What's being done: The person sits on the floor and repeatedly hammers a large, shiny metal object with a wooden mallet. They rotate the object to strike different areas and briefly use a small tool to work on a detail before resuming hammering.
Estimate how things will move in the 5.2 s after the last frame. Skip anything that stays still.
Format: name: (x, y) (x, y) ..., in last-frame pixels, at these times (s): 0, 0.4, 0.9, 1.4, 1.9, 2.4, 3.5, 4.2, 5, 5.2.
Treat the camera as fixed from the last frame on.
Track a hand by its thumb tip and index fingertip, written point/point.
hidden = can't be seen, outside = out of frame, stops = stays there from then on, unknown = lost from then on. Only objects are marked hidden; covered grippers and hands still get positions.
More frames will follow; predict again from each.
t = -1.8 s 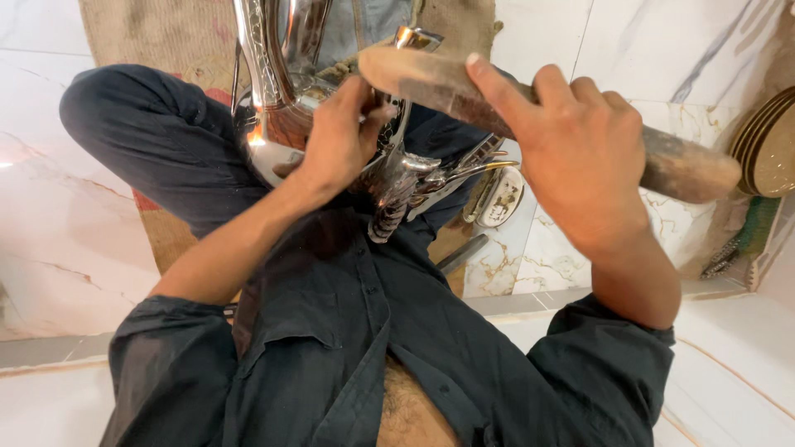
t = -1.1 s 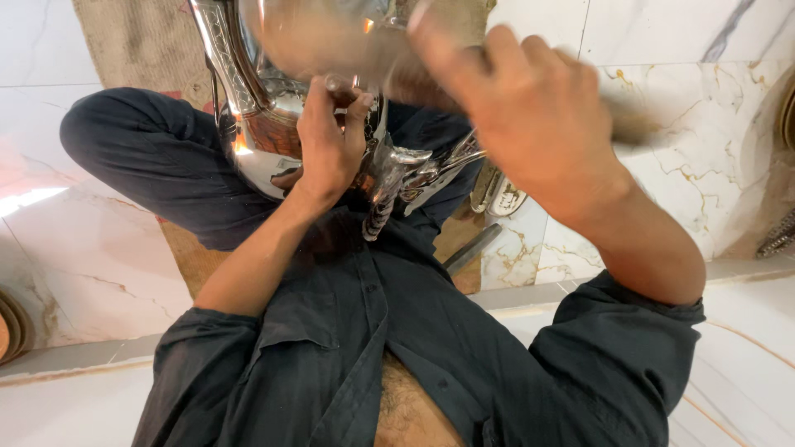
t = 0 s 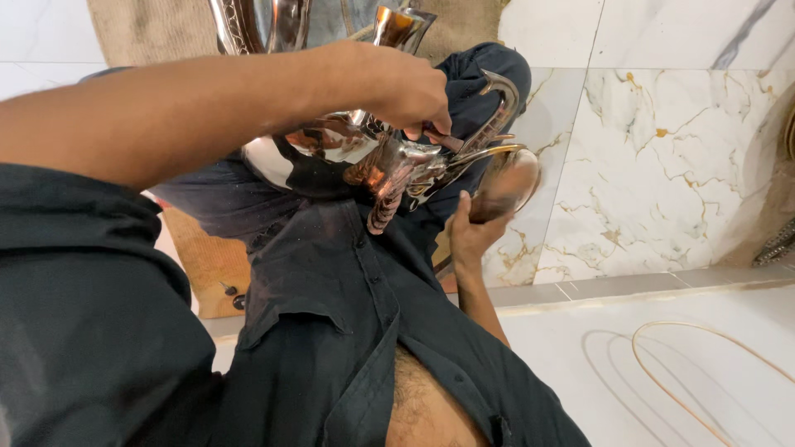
long wooden mallet: (499, 196) (510, 187) (532, 165) (537, 96) (546, 88) (572, 154) (497, 145) (600, 102) (499, 131) (512, 130)
small metal punch: (437, 135) (449, 115) (442, 101) (385, 63) (419, 63) (448, 83) (458, 99) (441, 71) (446, 102) (437, 85)
left hand: (417, 135)/(443, 132) (421, 126)/(451, 112) (420, 115)/(450, 96) (402, 79)/(393, 46) (416, 80)/(421, 46) (428, 105)/(455, 73) (428, 109)/(448, 92) (424, 97)/(452, 60) (418, 118)/(452, 95) (419, 109)/(440, 80)
right hand: (463, 193)/(499, 184) (472, 191)/(529, 178) (478, 176)/(528, 149) (538, 115)/(562, 51) (530, 94)/(543, 37) (517, 159)/(577, 143) (477, 179)/(523, 150) (523, 135)/(579, 96) (482, 168)/(535, 133) (503, 151)/(546, 102)

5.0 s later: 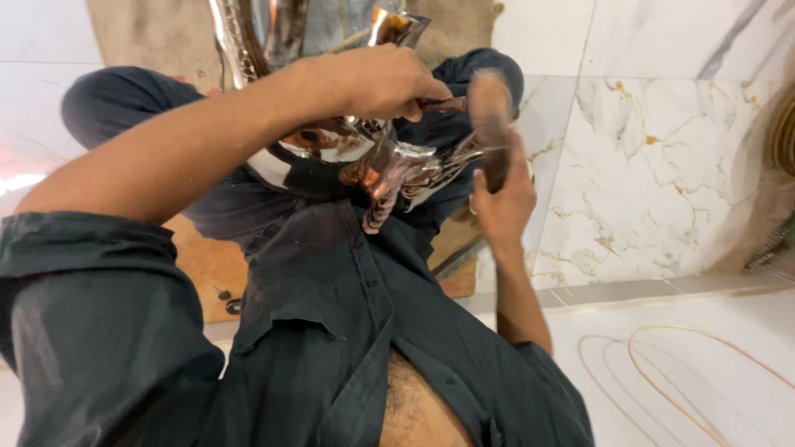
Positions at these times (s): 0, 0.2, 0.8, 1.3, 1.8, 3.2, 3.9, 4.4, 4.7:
long wooden mallet: (493, 134) (505, 132) (546, 107) (599, 97) (525, 163) (498, 145) (566, 161) (515, 102) (560, 34)
small metal punch: (441, 104) (432, 86) (361, 93) (425, 78) (442, 109) (430, 99) (439, 80) (428, 70) (391, 53)
left hand: (413, 120)/(447, 97) (414, 110)/(435, 81) (381, 97)/(368, 85) (413, 107)/(430, 71) (418, 124)/(449, 99) (416, 120)/(434, 93) (413, 105)/(448, 70) (409, 96)/(437, 60) (396, 81)/(402, 37)
right hand: (476, 171)/(528, 136) (497, 153)/(539, 105) (513, 92)/(475, 29) (534, 113)/(638, 67) (474, 181)/(514, 146) (496, 168)/(536, 123) (513, 173)/(578, 151) (516, 135)/(549, 93) (539, 82)/(546, 41)

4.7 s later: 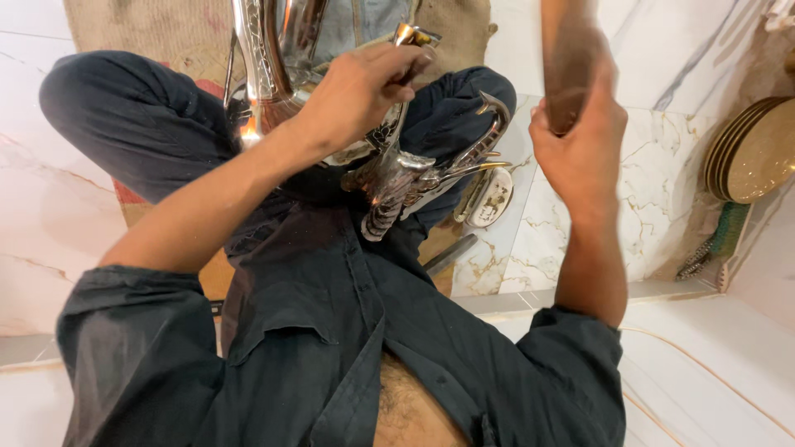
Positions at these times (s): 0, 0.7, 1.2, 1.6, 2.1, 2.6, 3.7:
long wooden mallet: (569, 68) (515, 71) (548, 61) (547, 70) (486, 150) (535, 188) (570, 82)
small metal punch: (411, 68) (352, 85) (354, 91) (404, 65) (445, 117) (456, 108) (358, 77)
left hand: (412, 95)/(424, 55) (380, 92)/(356, 75) (384, 91)/(362, 88) (409, 93)/(409, 61) (417, 126)/(446, 110) (424, 117)/(465, 104) (390, 86)/(369, 74)
right hand: (544, 109)/(558, 74) (527, 95)/(529, 28) (509, 49)/(439, 15) (558, 89)/(538, 28) (483, 184)/(511, 149) (497, 189)/(548, 179) (579, 59)/(525, 23)

